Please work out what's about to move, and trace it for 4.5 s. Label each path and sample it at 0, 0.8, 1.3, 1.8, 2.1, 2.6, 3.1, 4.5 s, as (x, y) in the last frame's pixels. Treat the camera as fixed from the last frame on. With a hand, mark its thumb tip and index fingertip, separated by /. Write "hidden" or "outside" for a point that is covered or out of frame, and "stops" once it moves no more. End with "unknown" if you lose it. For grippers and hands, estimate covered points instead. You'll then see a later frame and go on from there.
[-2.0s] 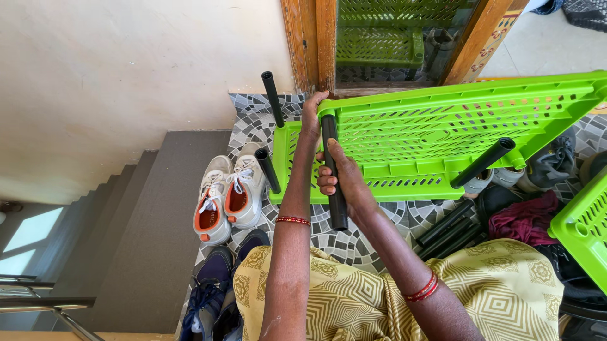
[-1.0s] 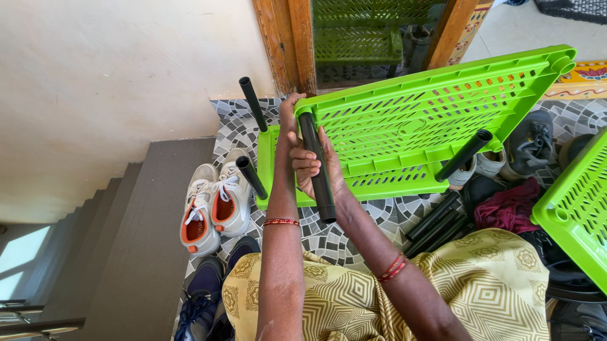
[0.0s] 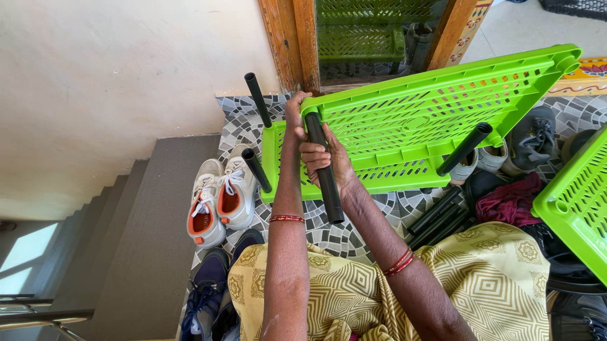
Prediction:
right hand: (324, 124)/(299, 134) (340, 246)/(331, 245) (374, 278)/(366, 279) (376, 289)/(369, 290) (376, 283)/(371, 285) (372, 262)/(368, 264) (330, 139)/(318, 147) (318, 118)/(308, 130)

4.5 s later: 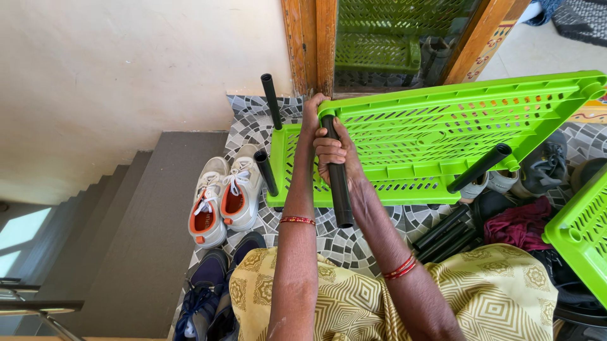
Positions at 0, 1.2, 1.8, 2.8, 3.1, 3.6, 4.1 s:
green perforated plastic shelf: (432, 138) (431, 136) (427, 131) (423, 125) (430, 133) stops
black plastic tube: (336, 171) (322, 164) (335, 164) stops
left hand: (327, 103)/(329, 106) (350, 94)/(339, 100) (351, 94)/(338, 104) (351, 94)/(335, 104) (353, 98)/(341, 105) stops
right hand: (337, 121)/(326, 133) (317, 134)/(314, 142) (329, 133)/(316, 142) (338, 133)/(317, 143) (327, 135)/(317, 150) (334, 126)/(319, 134) (330, 125)/(315, 137)

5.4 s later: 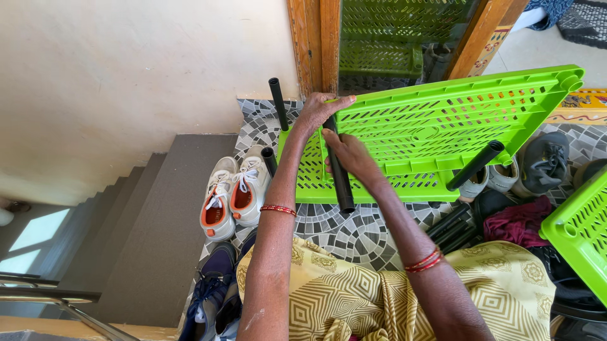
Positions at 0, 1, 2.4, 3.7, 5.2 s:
black plastic tube: (339, 165) (325, 158) (327, 153) (323, 150) (330, 131)
left hand: (352, 103)/(347, 108) (332, 127)/(328, 138) (338, 141)/(320, 134) (332, 137)/(316, 127) (338, 112)/(328, 120)
right hand: (331, 130)/(332, 147) (358, 119)/(378, 95) (358, 114)/(377, 86) (355, 112)/(376, 89) (360, 114)/(377, 87)

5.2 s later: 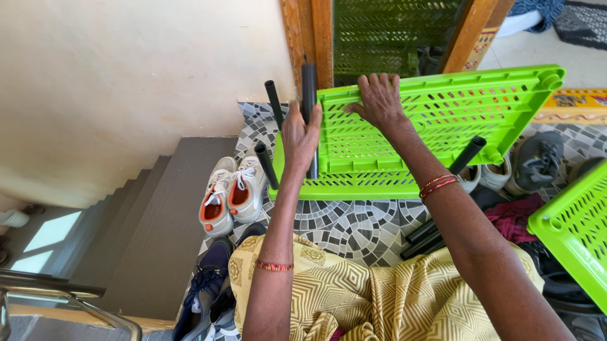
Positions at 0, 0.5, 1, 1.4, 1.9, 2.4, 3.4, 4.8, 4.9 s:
green perforated plastic shelf: (419, 128) (411, 122) (415, 119) (422, 121) (413, 129) (409, 109) outside (593, 231) (583, 227)
black plastic tube: (310, 120) (338, 92) (351, 109) (430, 197) (429, 218) (414, 203) stops
left hand: (320, 104)/(313, 113) (350, 74)/(340, 84) (344, 57)/(341, 75) (371, 94)/(357, 76) (359, 120)/(348, 104) (345, 107)/(344, 103) outside (419, 217)/(411, 216) (369, 201)/(361, 206)
right hand: (348, 111)/(363, 85) (352, 113)/(351, 107) (333, 139)/(329, 136) (404, 203)/(399, 202) (409, 214)/(404, 219) (423, 202)/(411, 205) outside outside (591, 213)/(594, 205)

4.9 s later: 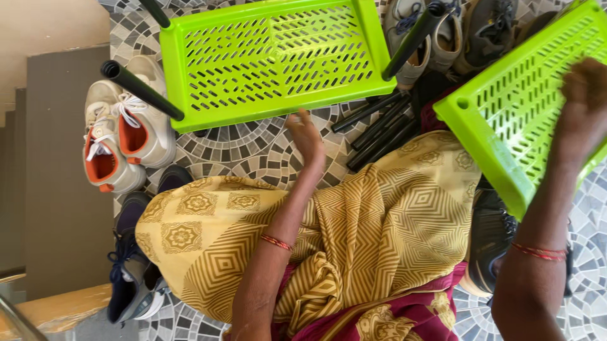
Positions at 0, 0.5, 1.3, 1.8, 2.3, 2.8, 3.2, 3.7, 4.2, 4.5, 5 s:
green plastic shelf with black posts: (273, 59) (264, 55) (248, 65) stops
black plastic tube: (414, 41) (397, 45) (378, 34) (375, 36) (379, 42) (382, 39) (379, 40) (379, 42) (374, 35) (377, 40) (386, 39)
left hand: (304, 109)/(296, 115) (241, 102)/(250, 104) (353, 106)/(346, 55) (354, 111)/(353, 61) (349, 110)/(355, 59) (349, 110)/(354, 55) (361, 98)/(352, 55) (364, 99)/(350, 54) (339, 111)/(333, 61) (339, 105)/(333, 60) (338, 110)/(341, 61)
right hand: (551, 89)/(557, 79) (382, 52)/(390, 47) (356, 36)/(361, 46) (357, 51)/(365, 60) (372, 31)/(374, 44) (368, 50)/(380, 55) (364, 37)/(366, 49) (359, 49)/(369, 58) (359, 41)/(366, 37) (369, 21)/(370, 26) (368, 42)/(378, 51)

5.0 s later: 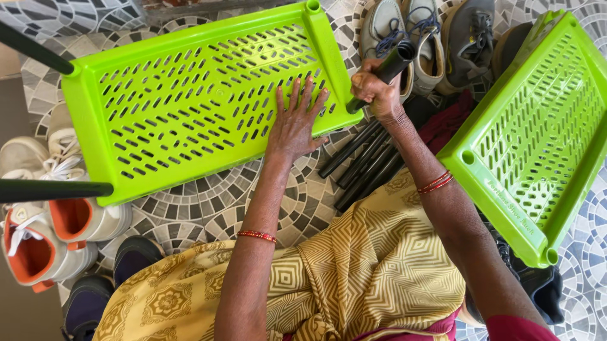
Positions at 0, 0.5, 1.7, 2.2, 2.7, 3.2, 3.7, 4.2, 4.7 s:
black plastic tube: (381, 76) (377, 70) (370, 82) (365, 80) (367, 81) (363, 76) (368, 78) (378, 80) (386, 85)
left hand: (324, 143)/(325, 89) (351, 130)/(342, 75) (413, 88)/(394, 80) (399, 59)/(390, 75) (416, 64)/(397, 77) (407, 47)/(395, 63) (323, 145)/(295, 101) (321, 150)/(312, 98) (350, 145)/(328, 91)
right hand: (358, 76)/(371, 85) (354, 65)/(355, 79) (292, 126)/(292, 104) (288, 120)/(287, 99) (285, 117)/(285, 95) (287, 118)/(286, 99) (366, 116)/(365, 114) (347, 81)/(355, 94) (352, 87)/(363, 101)

